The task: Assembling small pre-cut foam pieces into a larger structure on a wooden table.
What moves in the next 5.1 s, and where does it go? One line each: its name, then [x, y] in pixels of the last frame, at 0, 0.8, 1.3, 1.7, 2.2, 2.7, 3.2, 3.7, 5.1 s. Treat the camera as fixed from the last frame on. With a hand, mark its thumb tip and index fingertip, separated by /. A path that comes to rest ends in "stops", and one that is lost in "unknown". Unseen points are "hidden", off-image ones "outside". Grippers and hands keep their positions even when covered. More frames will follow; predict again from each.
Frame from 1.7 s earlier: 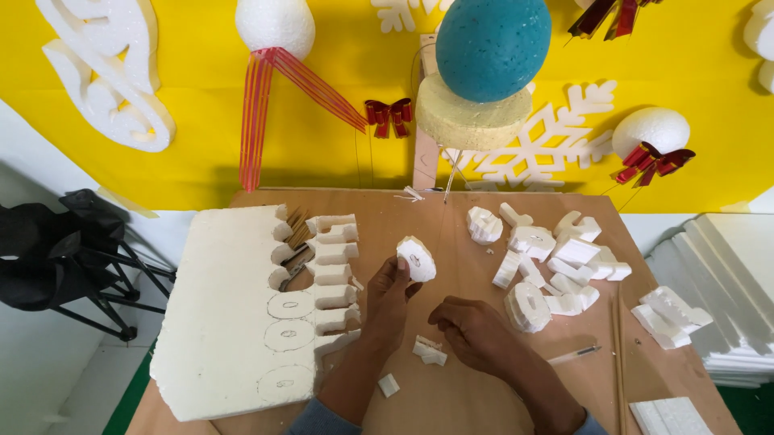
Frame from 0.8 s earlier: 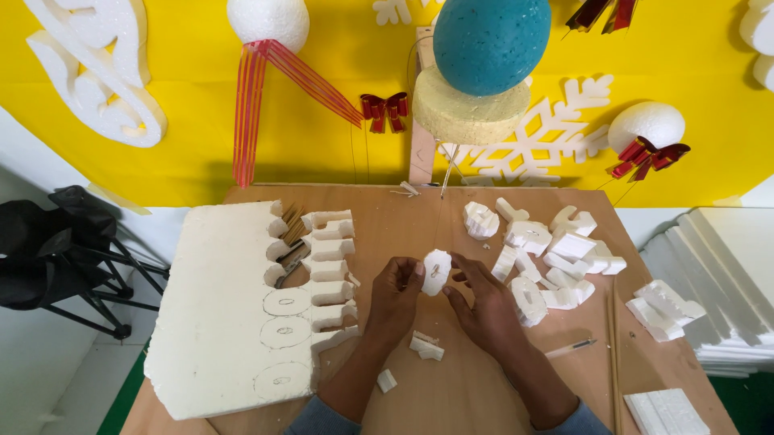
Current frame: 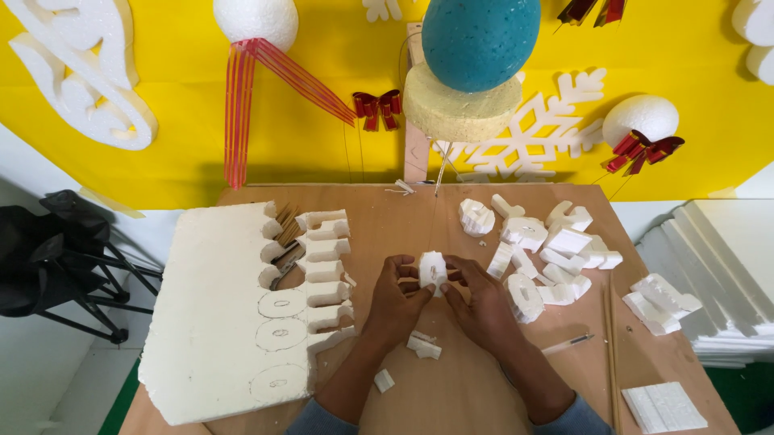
thin oval foam ring: [432, 272] [427, 274] [440, 257] [464, 261] [473, 303] [460, 312] [433, 334] [428, 339] [537, 283]
small square foam scrap: [383, 381] [383, 381] [383, 381] [383, 381] [400, 368] [416, 356] stops
left hand: [432, 287]/[414, 262] [424, 271]/[422, 258] [404, 257]/[413, 254] [433, 302]/[427, 282] [390, 397]/[404, 357] [423, 377]/[412, 340] [417, 353]/[411, 322] [415, 349]/[409, 324] [432, 360]/[427, 328]
right hand: [445, 285]/[444, 258] [446, 283]/[438, 266] [462, 268]/[459, 252] [489, 274]/[487, 259] [493, 315]/[489, 299] [484, 330]/[480, 306] [447, 364]/[449, 342] [439, 376]/[442, 356] [552, 314]/[561, 293]

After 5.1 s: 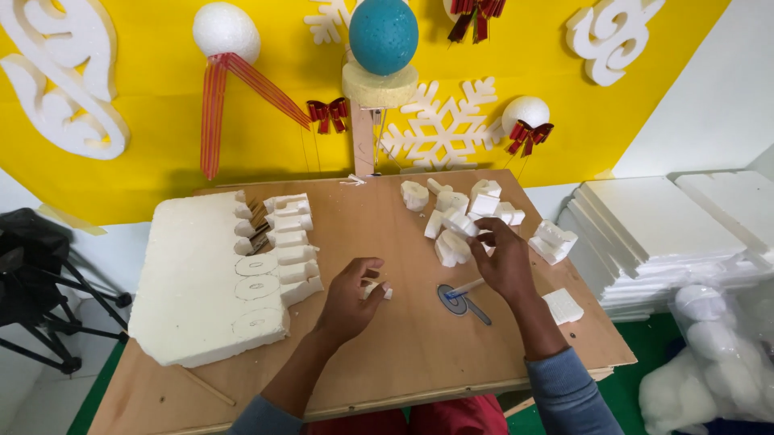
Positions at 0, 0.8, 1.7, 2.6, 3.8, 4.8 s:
thin oval foam ring: [461, 224] [454, 238] [453, 248] stops
thick oval foam block with a hole: [452, 202] [452, 202] [452, 202] [452, 202] [409, 216] [377, 236]
ridged oval foam chunk: [452, 249] [452, 249] [513, 251] hidden [513, 251] [513, 251]
left hand: [386, 286]/[381, 265] [371, 287]/[369, 276] [372, 291]/[372, 284] [382, 289]/[382, 280] [374, 230]/[370, 225] [365, 236]/[371, 226]
right hand: [472, 240]/[476, 224] [454, 256]/[466, 234] [506, 264]/[524, 247] [482, 228]/[485, 210] [417, 232]/[416, 203] [389, 255]/[395, 235]

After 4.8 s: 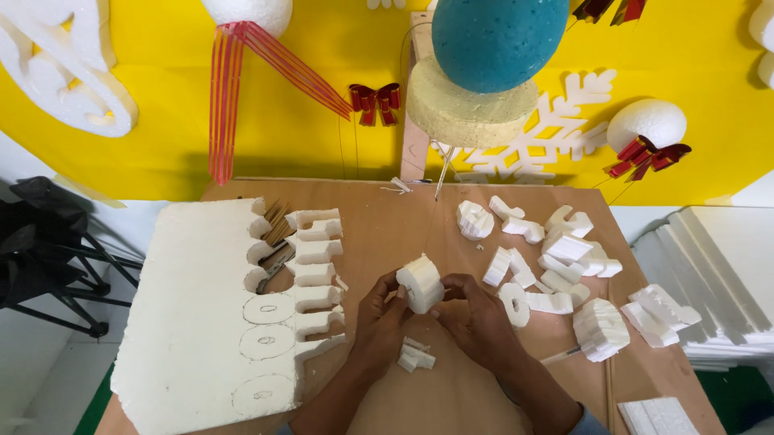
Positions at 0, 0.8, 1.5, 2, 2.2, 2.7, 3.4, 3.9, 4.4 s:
thick oval foam block with a hole: [420, 284] [430, 284] [428, 283] [426, 296] [426, 294] [429, 284] [428, 272] stops
left hand: [405, 287]/[414, 269] [418, 296]/[413, 283] [413, 309]/[413, 281] [416, 302]/[405, 300] [416, 304]/[407, 288] [412, 308]/[413, 288] [424, 314]/[413, 275] stops
right hand: [433, 312]/[443, 285] [443, 301]/[452, 272] [448, 297]/[450, 292] [448, 296]/[454, 302] [446, 299]/[448, 293] [444, 301]/[449, 286] [439, 302]/[443, 275] stops

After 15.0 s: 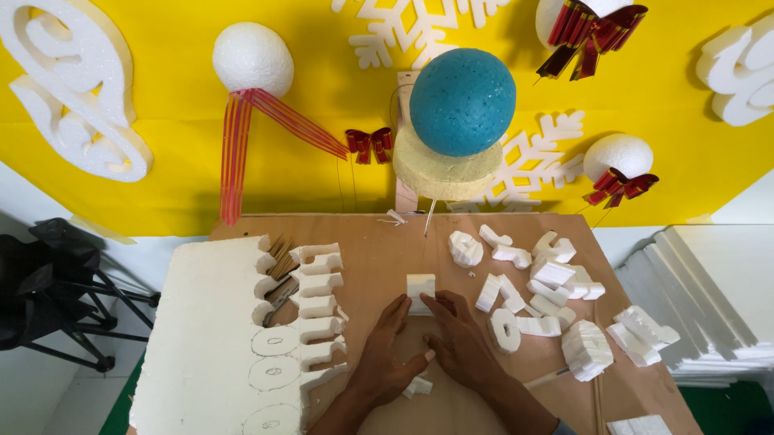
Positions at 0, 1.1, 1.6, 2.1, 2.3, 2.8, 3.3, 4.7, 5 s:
right hand: [429, 334]/[424, 296] [437, 315]/[433, 293] stops

